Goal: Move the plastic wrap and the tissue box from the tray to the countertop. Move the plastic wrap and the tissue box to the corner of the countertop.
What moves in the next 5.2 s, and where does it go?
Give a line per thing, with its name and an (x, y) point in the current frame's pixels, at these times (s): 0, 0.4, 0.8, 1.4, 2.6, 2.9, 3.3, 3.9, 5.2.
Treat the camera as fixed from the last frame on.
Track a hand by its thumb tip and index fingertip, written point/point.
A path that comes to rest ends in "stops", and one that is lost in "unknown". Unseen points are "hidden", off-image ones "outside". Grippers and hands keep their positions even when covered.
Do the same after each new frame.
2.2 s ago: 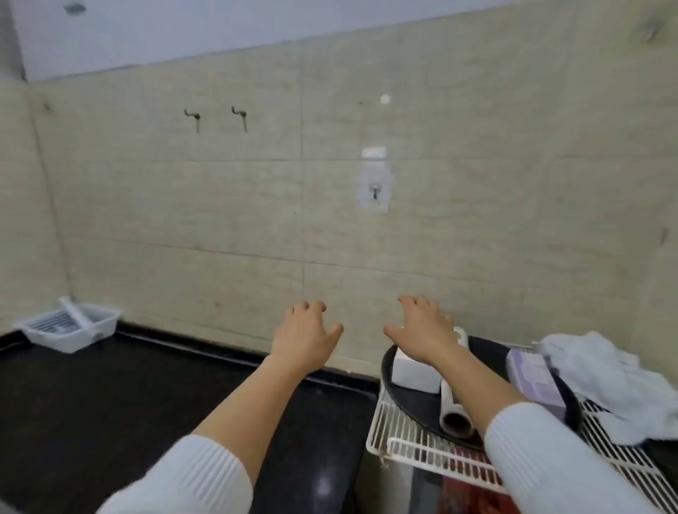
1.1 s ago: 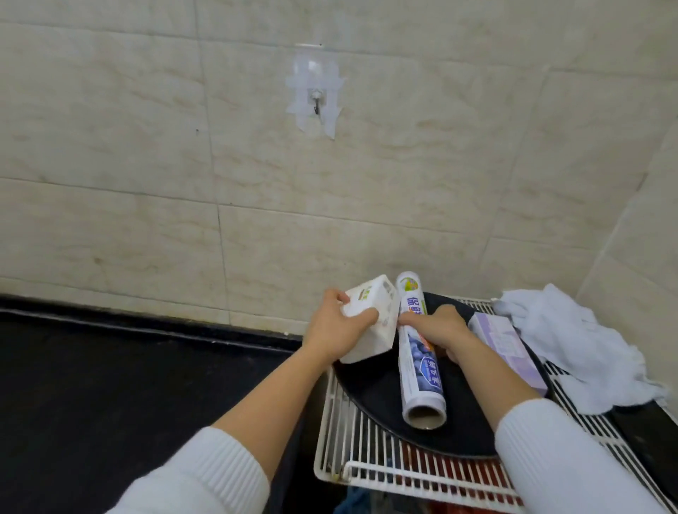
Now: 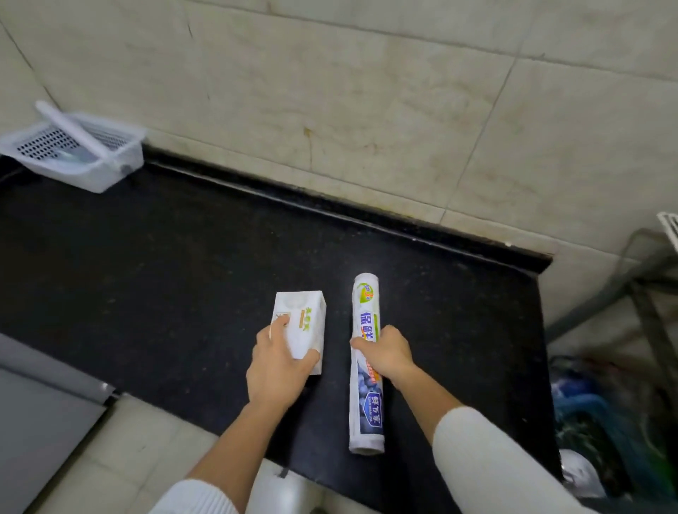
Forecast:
white rectangular tissue pack: (301, 326) (304, 324) (297, 333) (297, 333) (297, 333) (297, 333) (297, 333) (297, 333) outside
thick plastic wrap roll: (367, 364) (365, 367) (379, 340) (379, 340) (379, 340) (379, 340) (379, 340) (364, 362) (87, 301)
printed plastic wrap sleeve: (367, 364) (365, 367) (379, 340) (379, 340) (379, 340) (379, 340) (379, 340) (364, 362) (87, 301)
purple cardboard box: outside outside outside outside (636, 257) (454, 340) (435, 368) stops
left hand: (313, 350)/(286, 316) (323, 350)/(293, 317) (453, 272)/(436, 248) outside (521, 303)/(510, 279) (344, 373)/(348, 358) (297, 430)/(291, 405) (287, 372)/(259, 349) outside
right hand: (352, 341)/(371, 341) (351, 339)/(379, 339) (492, 276)/(518, 267) outside (643, 271)/(648, 217) (446, 347)/(463, 311) (418, 387)/(451, 356) (350, 355)/(378, 338) (58, 291)/(89, 281)

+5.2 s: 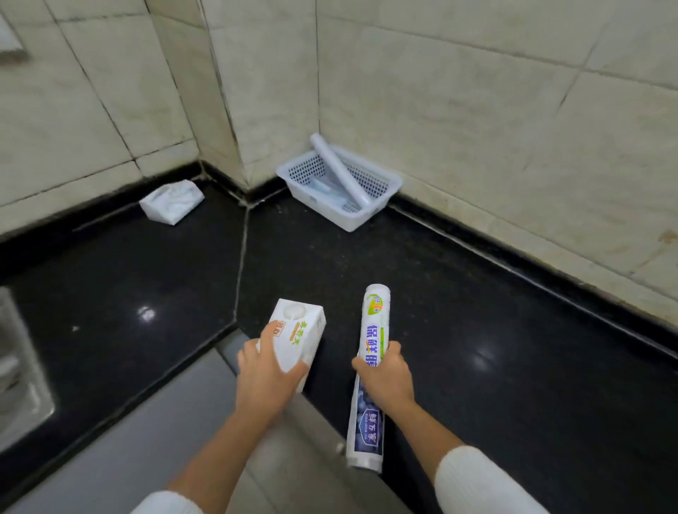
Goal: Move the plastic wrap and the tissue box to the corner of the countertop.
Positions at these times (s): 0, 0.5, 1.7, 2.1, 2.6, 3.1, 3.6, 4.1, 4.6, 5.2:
white rectangular tissue pack: (295, 337) (232, 253) (206, 200) (200, 205) stops
thick plastic wrap roll: (370, 373) (290, 272) (267, 239) stops
printed plastic wrap sleeve: (370, 373) (290, 272) (267, 239) stops
purple cardboard box: outside outside outside outside outside outside outside (579, 418) (335, 301) (307, 248)
left hand: (301, 362)/(274, 320) (238, 268)/(213, 242) (208, 217)/(194, 193) (280, 235)/(278, 216) (456, 343)/(461, 322) outside/(630, 475) outside/(618, 476) (486, 420)/(474, 376) (259, 313)/(257, 289) (229, 275)/(219, 257)
right hand: (355, 359)/(378, 353) (276, 263)/(297, 260) (253, 233)/(279, 232) (298, 246)/(325, 245) (486, 374)/(517, 378) outside outside (575, 452)/(612, 439) (324, 323)/(352, 308) (296, 257)/(319, 245)

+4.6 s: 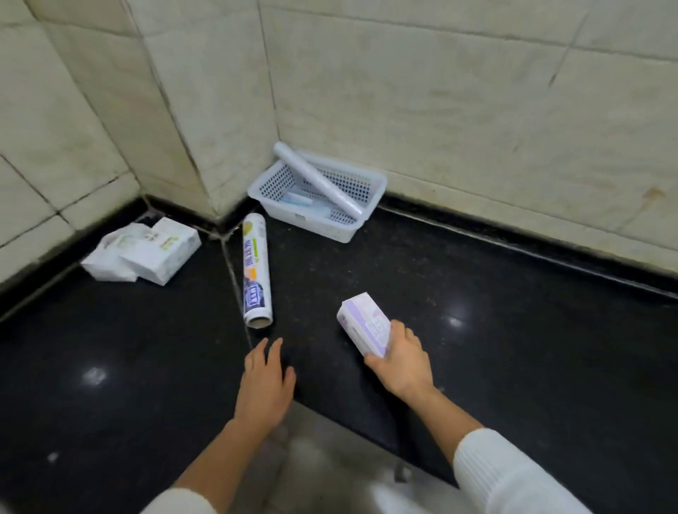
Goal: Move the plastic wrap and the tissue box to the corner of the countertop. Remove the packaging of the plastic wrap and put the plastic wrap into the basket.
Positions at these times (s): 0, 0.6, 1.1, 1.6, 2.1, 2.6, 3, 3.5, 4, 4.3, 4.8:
thick plastic wrap roll: (255, 270) (255, 270) (255, 270) (262, 272) (273, 282) (268, 275) (268, 282) (309, 195) (314, 183) stops
printed plastic wrap sleeve: (255, 270) (255, 270) (255, 270) (263, 272) (274, 284) (266, 283) (259, 298) (257, 293) (244, 283) stops
purple cardboard box: (366, 325) (307, 270) (303, 265) (315, 272) stops
left hand: (289, 364)/(276, 336) (230, 325)/(210, 307) (236, 320)/(214, 303) (231, 308)/(224, 303) (253, 259)/(265, 270) (263, 254)/(262, 253) (245, 257)/(256, 261) (255, 247)/(235, 244) (295, 203)/(271, 191) (296, 203)/(271, 190) (287, 229)/(280, 218)
right hand: (367, 355)/(389, 330) (303, 286)/(323, 265) (293, 278)/(311, 253) (251, 292)/(268, 284) (279, 276)/(266, 294) (260, 278)/(272, 277) (253, 270)/(262, 272) (294, 190)/(305, 196) (310, 194)/(321, 181) (314, 197)/(321, 181) (318, 217)/(313, 215)

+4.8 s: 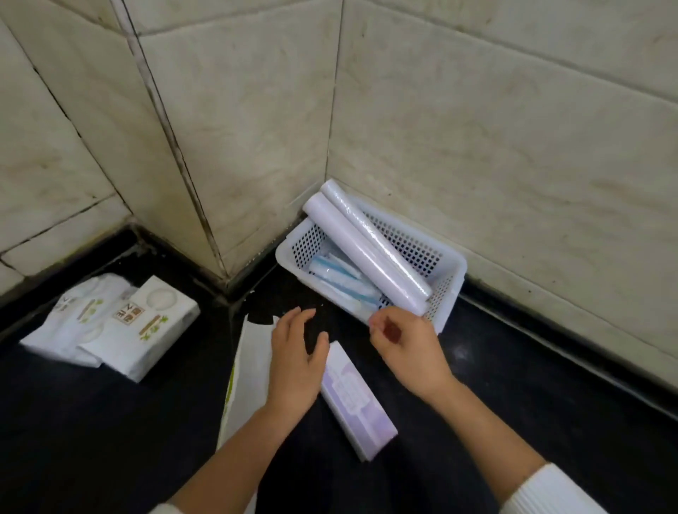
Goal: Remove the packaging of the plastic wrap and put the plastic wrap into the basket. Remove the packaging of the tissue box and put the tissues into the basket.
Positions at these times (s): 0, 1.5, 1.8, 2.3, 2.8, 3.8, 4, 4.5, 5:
purple cardboard box: (356, 401) (334, 414) (334, 400) (328, 397) (328, 407) (309, 374) (331, 379) (329, 380) (394, 451)
bundle of clear bags with blue stripes: hidden hidden hidden (360, 368) (367, 368) (387, 351) (406, 380) (413, 375) (443, 298)
left hand: (323, 334)/(314, 308) (337, 451)/(331, 381) (329, 444)/(313, 371) (328, 433)/(313, 363) (326, 448)/(322, 371) (292, 400)/(303, 335) (305, 400)/(323, 343) (306, 401)/(317, 343) (363, 461)/(398, 422)
right hand: (374, 331)/(369, 331) (371, 415)/(366, 376) (404, 369)/(401, 312) (377, 402)/(374, 402) (366, 418)/(369, 369) (426, 381)/(424, 373) (403, 411)/(392, 371) (425, 416)/(443, 422) (442, 338)/(441, 334)

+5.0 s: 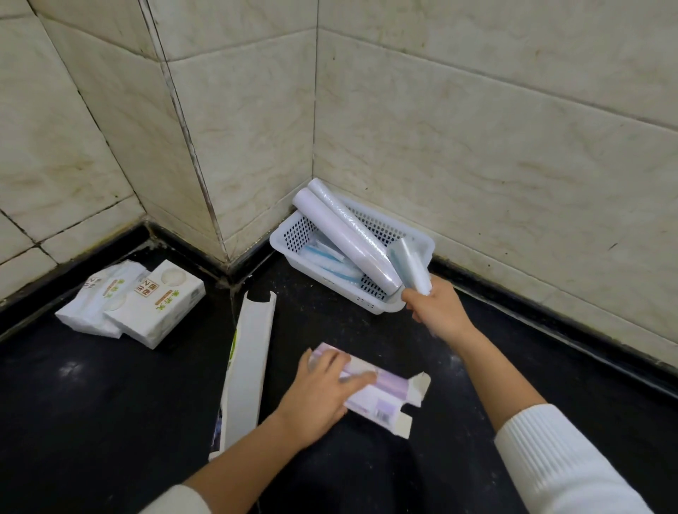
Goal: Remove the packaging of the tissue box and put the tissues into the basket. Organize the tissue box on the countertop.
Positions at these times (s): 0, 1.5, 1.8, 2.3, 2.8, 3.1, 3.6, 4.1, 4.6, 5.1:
white rectangular tissue pack: (156, 302) (156, 302) (156, 302) (156, 302) (157, 300) (155, 301) (146, 272) stops
thick plastic wrap roll: (347, 242) (347, 242) (347, 242) (347, 242) (347, 242) (347, 242) (347, 242) (347, 242) (347, 242) (337, 231)
purple cardboard box: (369, 389) (374, 412) (363, 406) hidden hidden hidden hidden hidden hidden hidden
bundle of clear bags with blue stripes: (411, 270) (353, 282) (346, 275) stops
crumpled white tissue pack: (100, 298) (100, 298) (100, 298) (100, 298) (119, 294) (105, 272) (140, 243) (135, 248) (125, 251) (125, 251)
left hand: (344, 402)/(373, 368) (357, 418)/(360, 367) (322, 351)/(322, 320) (111, 353)/(102, 331) (112, 322)/(104, 316) (71, 288)/(68, 285) (102, 258)/(100, 255) (107, 263)/(85, 232) (300, 265)/(290, 239) (317, 259)/(294, 235)
right hand: (405, 294)/(405, 291) (368, 286)/(371, 294) (343, 261)/(340, 261) (182, 316)/(182, 305) (160, 328)/(160, 293) (163, 317)/(163, 282) (141, 270)/(156, 266) (172, 276)/(172, 269) (336, 253)/(336, 247) (339, 250)/(351, 233)

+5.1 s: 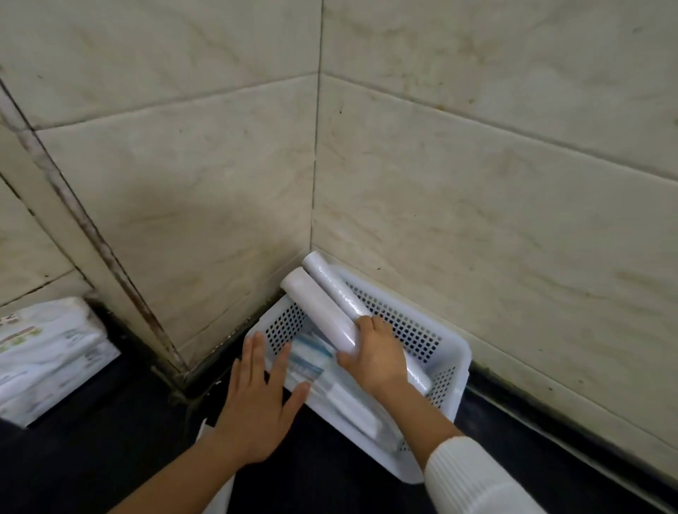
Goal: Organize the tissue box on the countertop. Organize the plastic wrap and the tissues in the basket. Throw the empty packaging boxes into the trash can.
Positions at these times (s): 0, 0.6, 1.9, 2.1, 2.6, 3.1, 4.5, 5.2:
thick plastic wrap roll: (337, 326) (373, 265) (367, 306) stops
printed plastic wrap sleeve: (217, 488) (217, 488) (217, 488) (217, 488) (217, 488) (217, 488) (217, 488) outside
bundle of clear bags with blue stripes: (344, 394) (344, 394) (343, 388) (343, 385) (378, 370) (411, 326) (311, 360) (308, 397)
thin shiny plastic wrap roll: (355, 307) (369, 323) (353, 327) stops
flat clear bags with blue stripes: hidden hidden hidden hidden (335, 375) (368, 403) hidden (370, 446)
left hand: (304, 381)/(277, 336) (345, 309)/(351, 272) (306, 351)/(313, 321) (314, 364)/(321, 325) (308, 370)/(335, 340) (335, 393)/(357, 386) (265, 343)/(245, 308) outside
right hand: (339, 351)/(356, 325) (376, 298)/(393, 278) (364, 425)/(371, 397) (360, 418)/(371, 384) (380, 378)/(384, 386) (412, 339)/(413, 347) (311, 364)/(323, 335) outside

